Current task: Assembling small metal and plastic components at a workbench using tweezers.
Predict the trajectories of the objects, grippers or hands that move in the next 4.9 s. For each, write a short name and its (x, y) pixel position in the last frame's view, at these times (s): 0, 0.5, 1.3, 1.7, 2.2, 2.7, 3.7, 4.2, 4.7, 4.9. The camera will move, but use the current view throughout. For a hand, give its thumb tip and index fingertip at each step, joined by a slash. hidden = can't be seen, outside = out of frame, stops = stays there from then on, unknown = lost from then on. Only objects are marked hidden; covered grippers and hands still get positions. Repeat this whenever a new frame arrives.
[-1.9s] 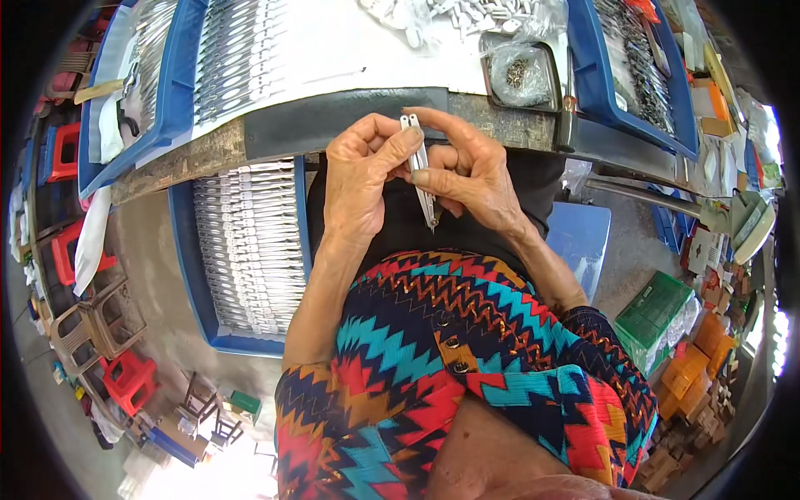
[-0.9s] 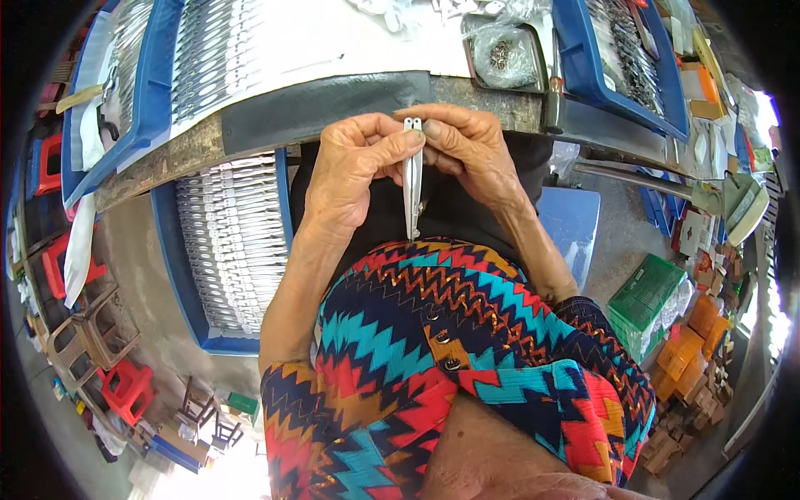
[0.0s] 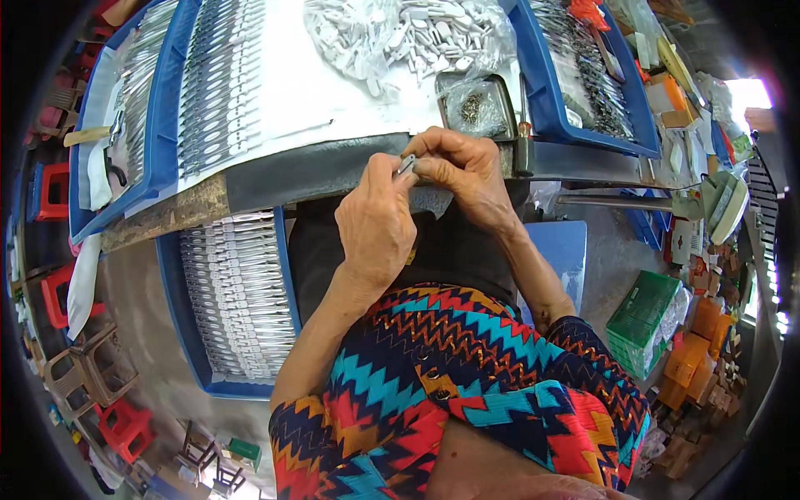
pair of silver compass legs: (404, 169) hidden hidden (421, 193) (386, 171) (389, 174) hidden hidden hidden hidden
white plastic compass head: hidden hidden hidden (419, 109) (421, 135) (412, 155) (418, 298) (422, 308) (425, 309) (427, 312)
left hand: (409, 175)/(398, 171) (399, 191)/(396, 190) (432, 205)/(430, 196) (416, 205)/(414, 195) (386, 177)/(383, 173) (389, 181)/(388, 185) (405, 309)/(402, 298) (406, 319)/(407, 311) (413, 317)/(411, 311) (414, 318)/(412, 311)
right hand: (418, 162)/(409, 158) (400, 78)/(400, 70) (423, 66)/(431, 58) (424, 117)/(410, 109) (431, 122)/(418, 124) (430, 146)/(415, 137) (427, 306)/(418, 291) (428, 320)/(425, 306) stops

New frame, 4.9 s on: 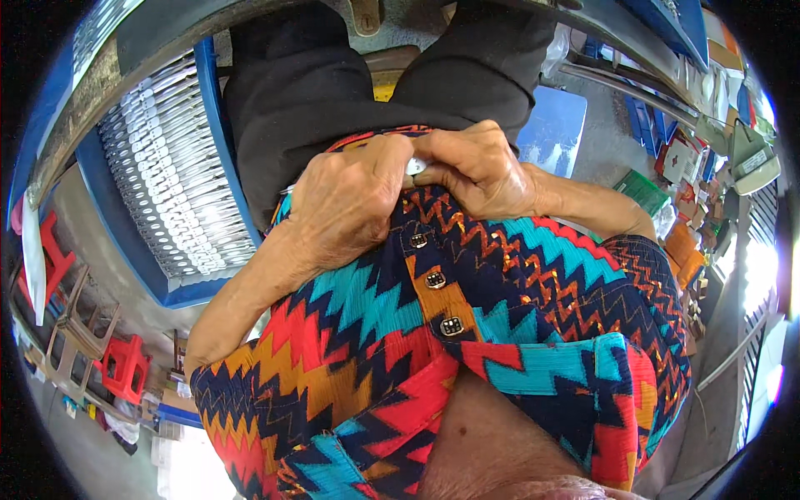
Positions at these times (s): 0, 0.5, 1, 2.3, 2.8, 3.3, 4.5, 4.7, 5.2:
pair of silver compass legs: hidden hidden hidden (366, 38) (385, 2) outside outside outside outside
white plastic compass head: (415, 166) (417, 156) (419, 152) (411, 21) outside outside outside outside outside
left hand: (395, 175)/(392, 165) (395, 167)/(394, 159) (399, 160)/(396, 156) (401, 40)/(396, 33) outside outside outside outside outside
right hand: (420, 176)/(417, 160) (422, 167)/(413, 147) (427, 160)/(417, 140) outside outside outside outside outside outside

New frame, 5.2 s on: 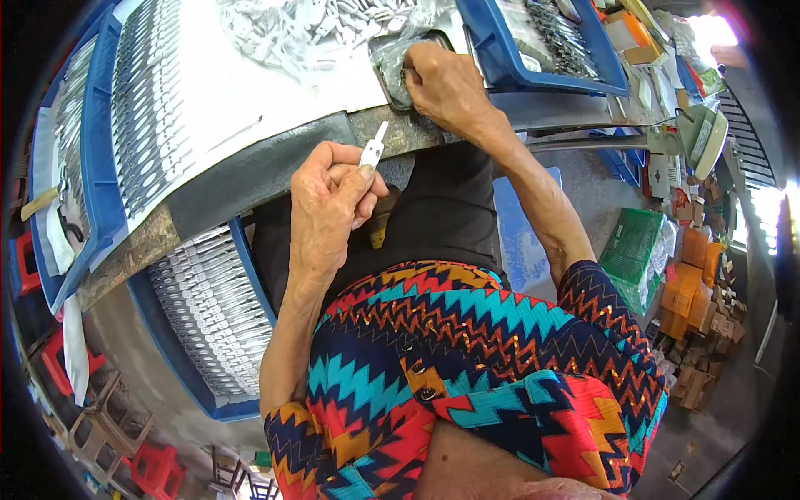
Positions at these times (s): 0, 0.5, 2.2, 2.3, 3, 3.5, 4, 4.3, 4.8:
white plastic compass head: (372, 151) (365, 150) (374, 160) (376, 160) (378, 199) (375, 204) (369, 212) (356, 214) (319, 220)
left hand: (370, 164)/(367, 166) (361, 164)/(361, 164) (373, 170)/(372, 170) (374, 170)/(374, 171) (377, 201)/(375, 211) (374, 210)/(372, 217) (368, 217)/(362, 225) (355, 222)/(351, 225) (317, 217)/(314, 197)
right hand: (412, 68)/(417, 66) (420, 61)/(421, 63) (384, 161)/(385, 150) (384, 163)/(384, 151) (384, 177)/(377, 188) (380, 187)/(372, 195) (374, 200)/(371, 209) (362, 197)/(358, 203) (331, 225)/(319, 215)

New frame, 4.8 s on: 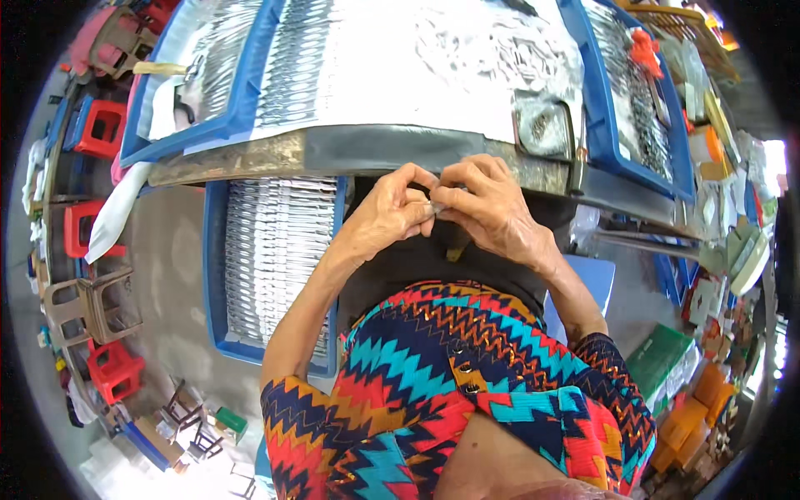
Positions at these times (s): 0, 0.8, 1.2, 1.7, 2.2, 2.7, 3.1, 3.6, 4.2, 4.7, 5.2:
pair of silver compass legs: hidden (347, 36) (314, 31) (312, 33) (319, 26) hidden hidden hidden hidden hidden hidden
white plastic compass head: (436, 206) (378, 33) (343, 23) (341, 26) (346, 16) hidden hidden hidden hidden hidden hidden
left hand: (439, 202)/(438, 188) (385, 114)/(386, 86) (392, 121)/(394, 94) (393, 121)/(395, 96) (389, 121)/(391, 98) (191, 103)/(196, 90) (208, 81)/(212, 72) (218, 78)/(220, 70) (201, 96)/(207, 85) (202, 96)/(206, 89) (201, 98)/(204, 92)
right hand: (445, 215)/(442, 201) (383, 36)/(388, 29) (345, 21)/(347, 14) (343, 25)/(342, 17) (353, 14)/(349, 6) (404, 98)/(395, 87) (472, 205)/(466, 194) (477, 224)/(476, 215) (584, 184)/(578, 178) (611, 77)/(606, 72) (607, 39)/(606, 37)

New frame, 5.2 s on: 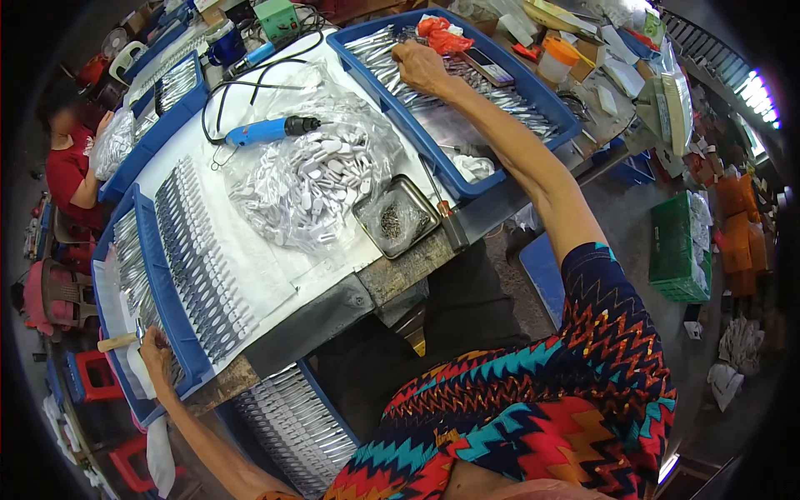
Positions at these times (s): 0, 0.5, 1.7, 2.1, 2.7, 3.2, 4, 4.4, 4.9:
silver compass leg with clamp: hidden hidden hidden hidden hidden hidden (360, 312) (373, 334) (383, 325)
left hand: (161, 348)/(160, 342) (160, 353)/(160, 345) (161, 349)/(159, 343) (163, 346)/(160, 342) (162, 354)/(158, 347) (126, 358)/(115, 346) (350, 337)/(348, 325) (341, 324)/(334, 310) (339, 324)/(347, 320)
right hand: (399, 62)/(397, 60) (391, 67)/(388, 59) (409, 82)/(411, 81) (412, 85)/(413, 82) (416, 91)/(416, 89) (435, 76)/(426, 68) (378, 329)/(371, 317) (371, 344)/(368, 340) (374, 331)/(367, 316)

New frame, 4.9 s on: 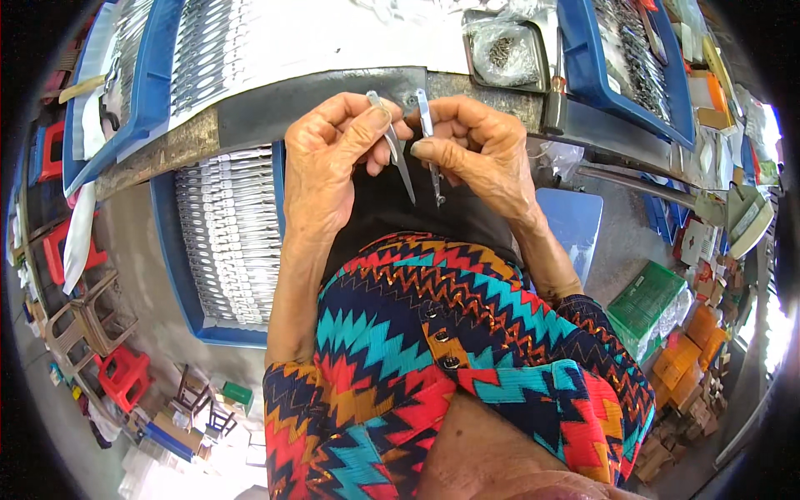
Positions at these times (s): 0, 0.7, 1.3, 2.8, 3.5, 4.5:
pointed silver compass leg: (394, 147) (409, 172) (408, 177) (418, 191) (462, 102) (441, 97)
silver compass leg with clamp: (430, 146) (420, 170) (415, 177) (426, 193) (472, 108) (449, 102)
left hand: (384, 108)/(392, 112) (412, 125)/(399, 133) (410, 129)/(398, 140) (447, 161)/(433, 158) (454, 153)/(448, 138) (435, 137)/(435, 135)
right hand: (417, 147)/(414, 125) (407, 162)/(406, 110) (403, 163)/(400, 116) (458, 132)/(429, 119) (508, 50)/(461, 32) (486, 48)/(455, 34)

